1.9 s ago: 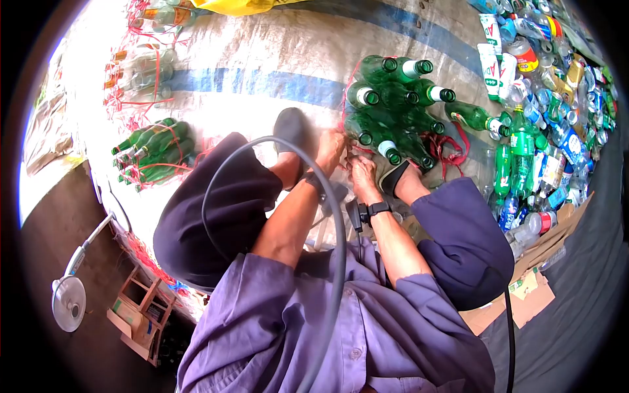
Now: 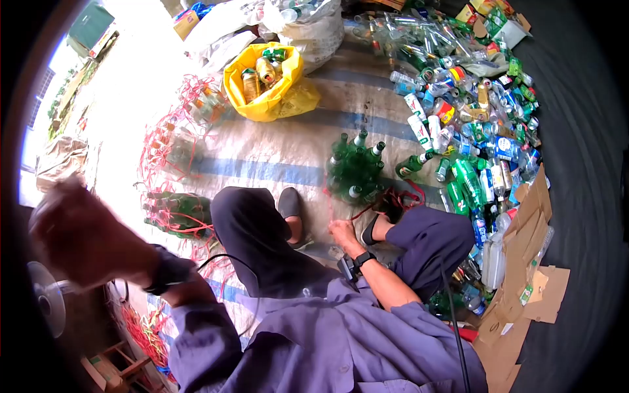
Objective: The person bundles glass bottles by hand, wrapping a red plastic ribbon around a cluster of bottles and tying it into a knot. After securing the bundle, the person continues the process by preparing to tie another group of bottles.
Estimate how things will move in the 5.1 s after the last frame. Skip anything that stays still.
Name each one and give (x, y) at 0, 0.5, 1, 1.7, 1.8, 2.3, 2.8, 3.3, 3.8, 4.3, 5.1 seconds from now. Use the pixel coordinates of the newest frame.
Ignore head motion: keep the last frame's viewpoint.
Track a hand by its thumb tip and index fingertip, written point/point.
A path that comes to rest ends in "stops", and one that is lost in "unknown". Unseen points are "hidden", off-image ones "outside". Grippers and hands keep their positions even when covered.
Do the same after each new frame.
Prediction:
red plastic ribbon: (360, 213) (363, 214) (363, 214) (339, 206) (339, 204) (340, 198) (336, 191) (336, 193) (338, 193) (359, 204) (359, 215)
left hand: (49, 225)/(45, 208) (322, 239)/(321, 228) (333, 207)/(343, 197) (333, 202)/(331, 201) (332, 197)/(329, 198) (330, 180)/(332, 187) (333, 175)/(340, 176) (336, 185)/(339, 178) (338, 180)/(340, 168) (342, 177)/(338, 171) (343, 177)/(341, 169)
right hand: (330, 222)/(329, 228) (333, 221)/(331, 226) (334, 216)/(333, 222) (342, 208)/(342, 214) (342, 208)/(340, 215) (342, 204)/(340, 207) (335, 190)/(330, 191) (332, 196)/(330, 200) (335, 193)/(333, 195) (338, 198)/(334, 203) (335, 215)/(335, 219)

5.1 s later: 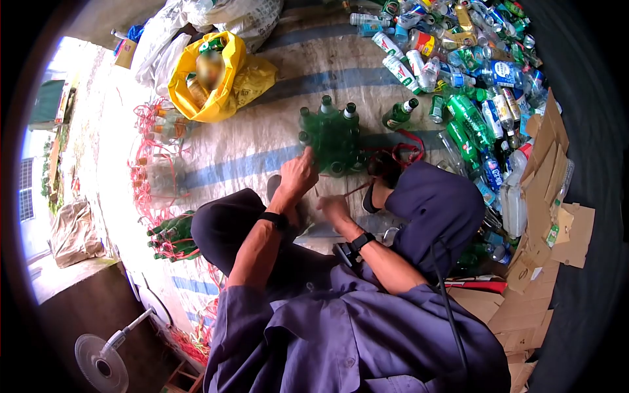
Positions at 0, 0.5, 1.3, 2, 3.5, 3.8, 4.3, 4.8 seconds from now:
red plastic ribbon: (346, 195) (356, 196) (342, 201) (338, 192) (335, 188) (332, 189) (330, 187) (326, 188)
green glass beer bottle: (398, 114) (398, 114) (398, 114) (396, 114) (396, 109) (362, 131) (338, 146) (333, 151)
left hand: (314, 160)/(309, 151) (313, 161)/(307, 155) (320, 162)/(318, 160) (318, 161)/(303, 150) (321, 161)/(308, 157) stops
right hand: (321, 199)/(323, 203) (330, 200)/(336, 204) (314, 207)/(315, 216) (373, 116)/(381, 112) (392, 101)/(418, 104) (348, 126)/(371, 121) (317, 143)/(332, 137) (313, 143)/(322, 135)

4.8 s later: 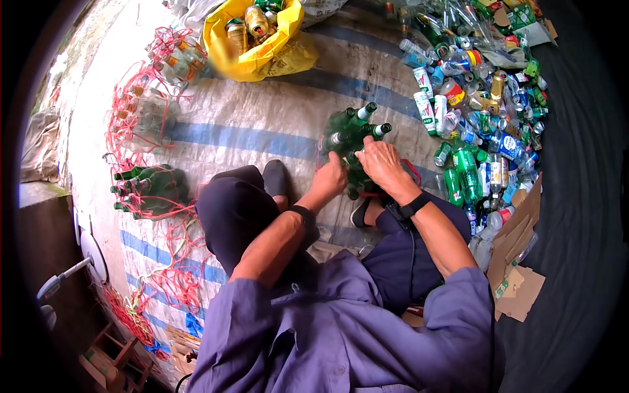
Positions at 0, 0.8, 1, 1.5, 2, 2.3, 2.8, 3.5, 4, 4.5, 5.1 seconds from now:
red plastic ribbon: (345, 195) (345, 194) (342, 196) (345, 196) (342, 198) (341, 199) (338, 201) (344, 201) (357, 203) (364, 203) (377, 204)
left hand: (347, 165)/(335, 158) (348, 163)/(335, 157) (348, 163)/(336, 156) (348, 163)/(336, 155) (347, 165)/(336, 156) (345, 166)/(334, 154) (338, 175)/(329, 160) (342, 244)/(336, 234) (354, 189)/(355, 169) (365, 185)/(366, 179) (364, 181)/(363, 176)
right hand: (359, 150)/(370, 146) (354, 157)/(361, 144) (357, 158)/(368, 146) (355, 185)/(364, 184) (356, 183)/(367, 186) (362, 194)/(371, 198) (347, 193)/(350, 196) (347, 189)/(341, 194) (352, 190)/(352, 193) (352, 190)/(351, 191) (375, 194)/(375, 197)

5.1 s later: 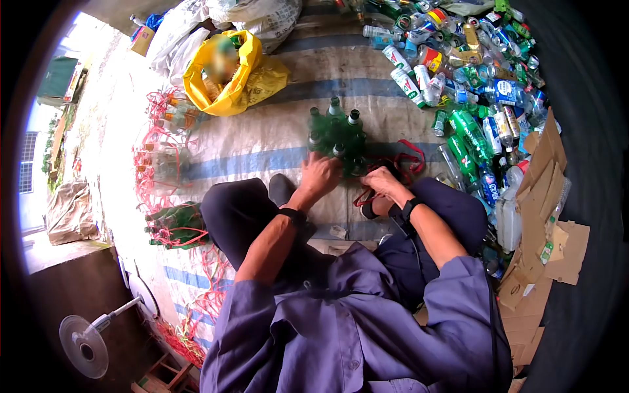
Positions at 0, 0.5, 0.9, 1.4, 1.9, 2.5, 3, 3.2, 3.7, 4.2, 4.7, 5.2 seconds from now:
red plastic ribbon: (363, 189) (381, 165) (378, 162) (379, 173) (369, 175) (334, 114) (326, 95) (305, 118) (305, 166) (323, 191) (331, 179) (328, 188)
left hand: (339, 169)/(339, 165) (339, 170)/(338, 165) (342, 171)/(341, 164) (379, 189)/(380, 186) (362, 199)/(365, 183) (314, 98)/(315, 96) (308, 94)/(306, 96) (297, 123)/(293, 127) (297, 190)/(295, 193) (334, 240)/(329, 240) (326, 171)/(321, 141) (326, 155)/(321, 136)
right hand: (360, 179)/(363, 183) (385, 157)/(387, 163) (384, 151)/(383, 155) (383, 150)/(381, 149) (382, 145)/(377, 143) (384, 141)/(377, 140) (378, 135)/(378, 133) (375, 134)/(374, 133) (373, 157)/(371, 161) (325, 183)/(323, 189) (327, 183)/(325, 189) (323, 193)/(324, 194)

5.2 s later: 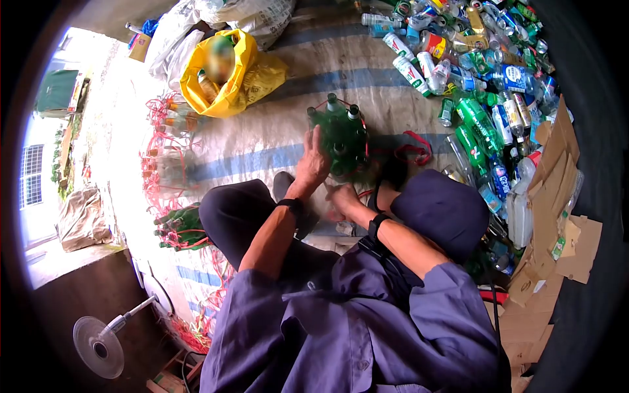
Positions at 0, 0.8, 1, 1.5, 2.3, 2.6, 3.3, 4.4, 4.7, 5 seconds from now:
red plastic ribbon: (329, 187) (333, 187) (332, 187) (330, 186) (333, 190) (335, 190) (339, 183) (338, 181) (339, 185) (341, 180)
left hand: (325, 154)/(319, 134) (325, 152)/(316, 124) (328, 153)/(306, 127) (325, 157)/(321, 161) (324, 155)/(326, 162) (322, 154)/(327, 161) (324, 155)/(327, 160) (323, 153)/(325, 153) stops
right hand: (325, 192)/(326, 192) (333, 192)/(338, 199) (335, 189)/(340, 196) (331, 188)/(338, 195) (333, 190)/(337, 198) (334, 189)/(335, 190) (344, 178)/(344, 173) (347, 186)/(350, 189) (348, 188)/(353, 192) (350, 180)/(355, 185)

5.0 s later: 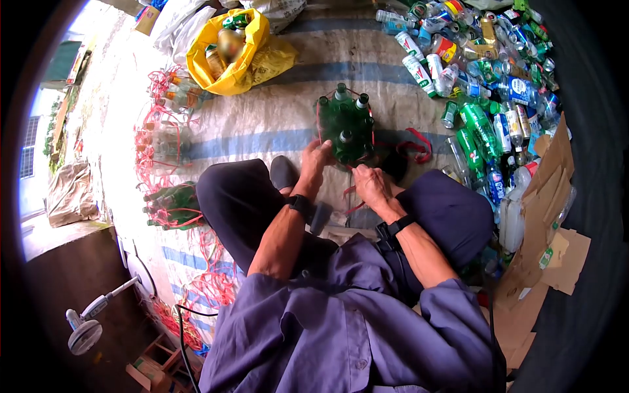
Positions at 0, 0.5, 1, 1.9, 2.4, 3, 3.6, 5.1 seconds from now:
red plastic ribbon: (346, 167) (344, 169) (348, 156) (358, 159) (365, 156) (366, 156) (366, 155) (351, 157)
left hand: (329, 138)/(330, 137) (330, 139)/(329, 140) (330, 138)/(329, 141) (342, 146)/(334, 138) (360, 155)/(360, 143) (358, 154)/(364, 136) (359, 151)/(364, 134) (347, 121)/(349, 120)
right hand: (355, 167)/(360, 174) (355, 172)/(358, 177) (360, 154)/(363, 161) (364, 158)/(362, 164) (360, 150)/(361, 154) (353, 149)/(359, 147) (353, 150)/(357, 154) (355, 157)/(356, 161)

